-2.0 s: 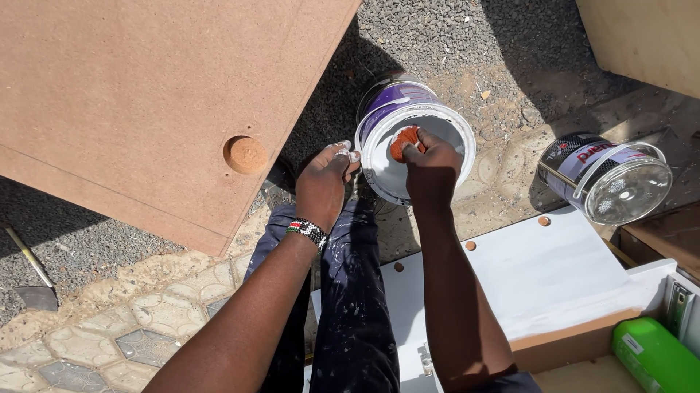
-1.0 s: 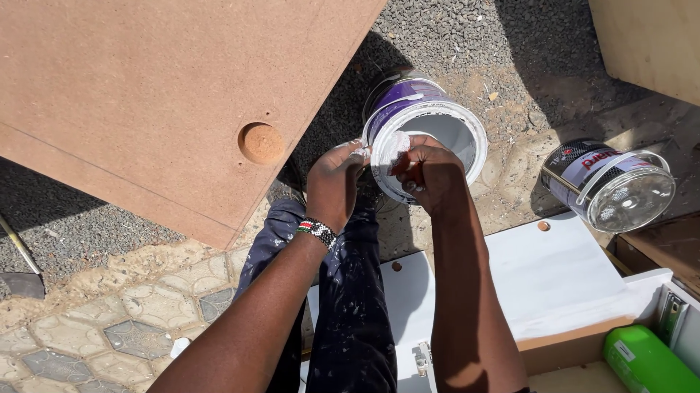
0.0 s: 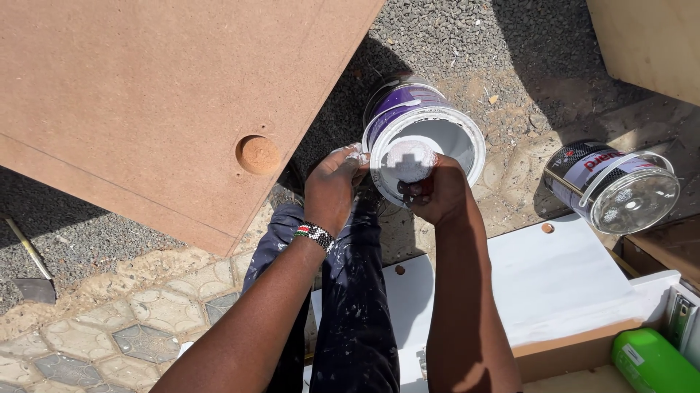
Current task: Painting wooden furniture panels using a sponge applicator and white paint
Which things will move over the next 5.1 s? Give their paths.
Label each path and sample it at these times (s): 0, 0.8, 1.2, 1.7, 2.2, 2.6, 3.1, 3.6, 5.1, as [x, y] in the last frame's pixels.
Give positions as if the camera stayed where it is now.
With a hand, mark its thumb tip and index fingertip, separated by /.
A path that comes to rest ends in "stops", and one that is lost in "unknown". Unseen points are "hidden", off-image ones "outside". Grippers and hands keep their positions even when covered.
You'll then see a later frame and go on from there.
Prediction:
orange sponge applicator with white paint: [411, 165] [402, 157] [401, 168] [423, 165] [433, 177] [359, 200] [349, 225] [367, 152] [409, 148]
brown wooden door panel with two hinge holes: [164, 93] [164, 93] [164, 93] outside outside outside outside outside outside
left hand: [354, 163]/[357, 148] [354, 161]/[358, 148] [363, 169]/[363, 157] [354, 152]/[383, 63] [398, 81]/[453, 12] outside outside outside outside
right hand: [419, 149]/[416, 161] [411, 160]/[408, 152] [419, 164]/[412, 158] [438, 168]/[425, 150] [458, 174]/[441, 152] [364, 208]/[366, 198] [350, 231]/[359, 225] [372, 168]/[379, 159] [426, 142]/[407, 138]

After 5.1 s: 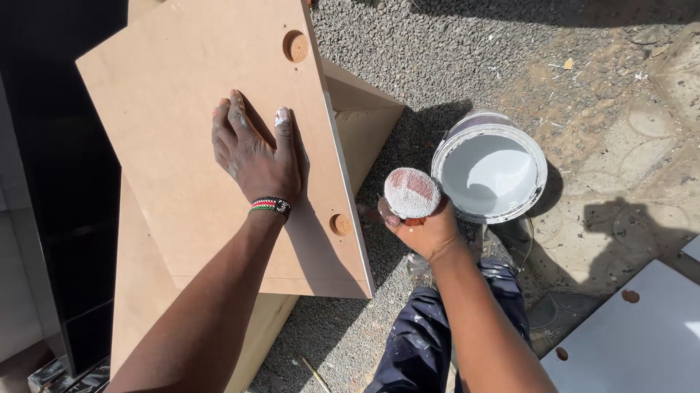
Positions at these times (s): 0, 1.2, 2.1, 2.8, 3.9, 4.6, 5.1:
orange sponge applicator with white paint: [412, 195] [380, 238] [371, 103] [351, 63] [367, 306] [322, 123] [305, 168]
brown wooden door panel with two hinge holes: [219, 147] [244, 189] [240, 190] [231, 180] [232, 162] [231, 167] hidden
left hand: [288, 110]/[240, 92] [305, 136]/[229, 118] [288, 144]/[226, 121] [264, 144]/[222, 117] [264, 129]/[223, 106] [275, 133]/[224, 108] unknown
right hand: [423, 183]/[407, 189] [386, 220]/[392, 214] [383, 124]/[378, 118] [368, 68]/[372, 55] [377, 295]/[375, 293] [337, 130]/[330, 131] [319, 182]/[307, 182]

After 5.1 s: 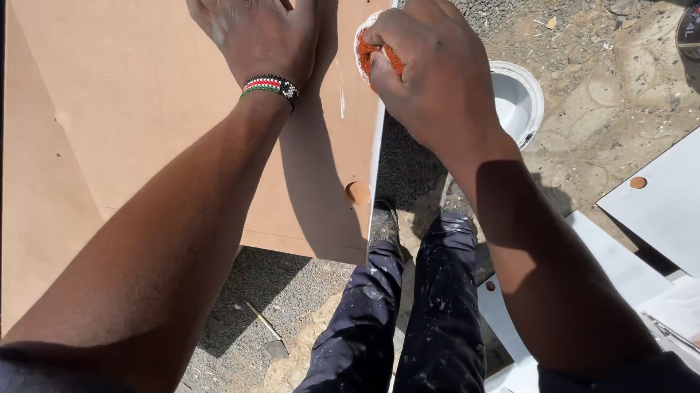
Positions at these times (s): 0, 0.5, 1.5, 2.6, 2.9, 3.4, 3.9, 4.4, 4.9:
orange sponge applicator with white paint: [371, 48] [400, 251] [361, 225] [372, 251] [385, 179] outside [395, 226] outside [407, 147]
brown wooden door panel with two hinge holes: hidden hidden [231, 56] [240, 37] [265, 49] [246, 42] [261, 44] [279, 43] [271, 21]
right hand: [383, 73]/[373, 67] [410, 255]/[405, 241] [360, 199]/[347, 211] [377, 232]/[366, 240] [380, 159]/[377, 170] outside [402, 222]/[405, 215] outside [413, 148]/[415, 142]

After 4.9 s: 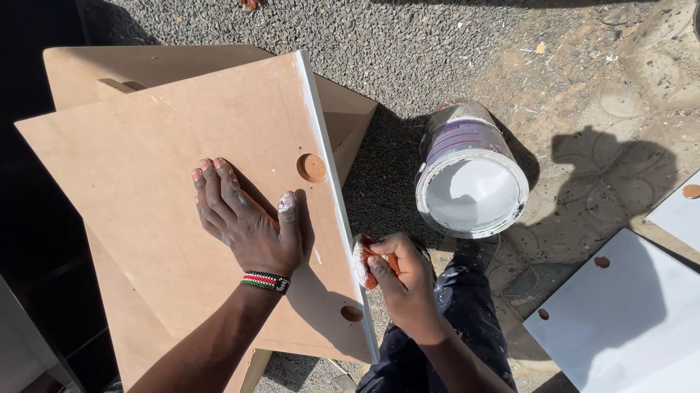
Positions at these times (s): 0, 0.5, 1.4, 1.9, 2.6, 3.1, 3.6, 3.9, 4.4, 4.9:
orange sponge applicator with white paint: [366, 262] [317, 94] [382, 300] [409, 376] [392, 318] [377, 331] [400, 352] [416, 309] [389, 294] [383, 218]
brown wooden door panel with two hinge holes: [208, 207] [197, 209] [234, 225] [227, 217] [226, 247] [240, 246] [246, 238] [239, 242] [240, 225] [212, 257]
left hand: [291, 197]/[222, 166] [297, 191]/[228, 156] [263, 172]/[233, 154] [256, 167]/[224, 150] [266, 162]/[236, 157] [283, 157]/[273, 173] [296, 154]/[281, 174] [265, 156]/[241, 155] [285, 187]/[246, 167] [304, 237]/[251, 215]
right hand: [373, 261]/[373, 256] [330, 106]/[328, 102] [384, 291]/[387, 288] [414, 375]/[413, 364] [404, 306]/[395, 302] [384, 335]/[383, 340] [406, 356]/[410, 351] [425, 296]/[412, 296] [381, 271]/[372, 286] [374, 200]/[368, 209]

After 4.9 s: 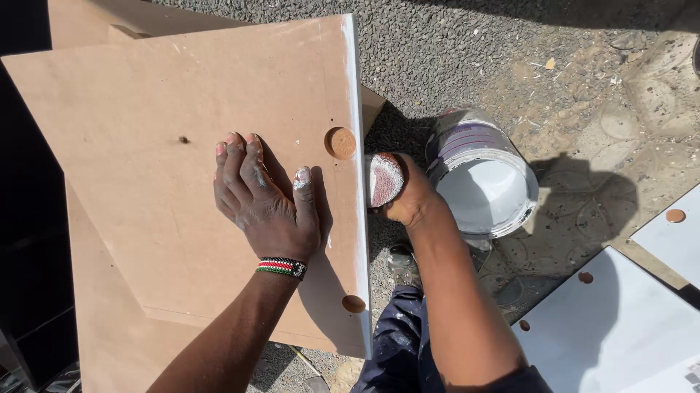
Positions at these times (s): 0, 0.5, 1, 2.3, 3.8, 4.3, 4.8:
orange sponge applicator with white paint: [385, 180] [394, 48] [383, 183] [415, 273] outside [397, 198] [413, 321]
brown wooden door panel with two hinge holes: [208, 175] [193, 202] [213, 163] [227, 164] [209, 177] [229, 205] [228, 208]
left hand: [308, 170]/[255, 139] [308, 190]/[259, 160] [301, 135]/[253, 103] [306, 113]/[266, 88] [322, 150]/[269, 115] [314, 123]/[263, 104] [312, 125]/[278, 102]
right hand: [378, 161]/[371, 168] [415, 54]/[394, 5] [387, 177]/[369, 168] [426, 254]/[409, 258] outside [405, 197]/[386, 191] [420, 302]/[406, 302]

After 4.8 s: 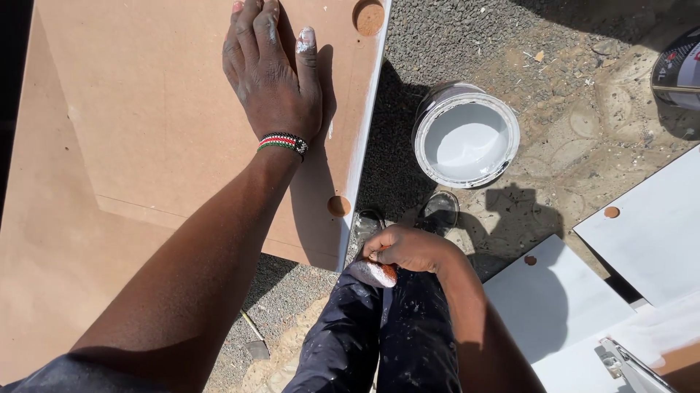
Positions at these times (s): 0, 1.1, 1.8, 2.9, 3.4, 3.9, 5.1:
orange sponge applicator with white paint: [373, 273] outside [422, 158] [459, 185] [471, 187] [475, 190] [432, 148]
brown wooden door panel with two hinge holes: [208, 109] [151, 80] [172, 55] [158, 64] [187, 59] [156, 58] [163, 80]
left hand: [308, 36]/[276, 6] [310, 72]/[272, 23] [298, 137]/[301, 96] [394, 118]/[364, 117] [378, 105]/[392, 16] [371, 155]/[368, 96] [376, 213]/[364, 216]
right hand: [381, 255]/[368, 255] outside [445, 147]/[434, 131] [480, 193]/[476, 184] [488, 204]/[490, 183] [483, 200]/[475, 191] [434, 149]/[446, 138]

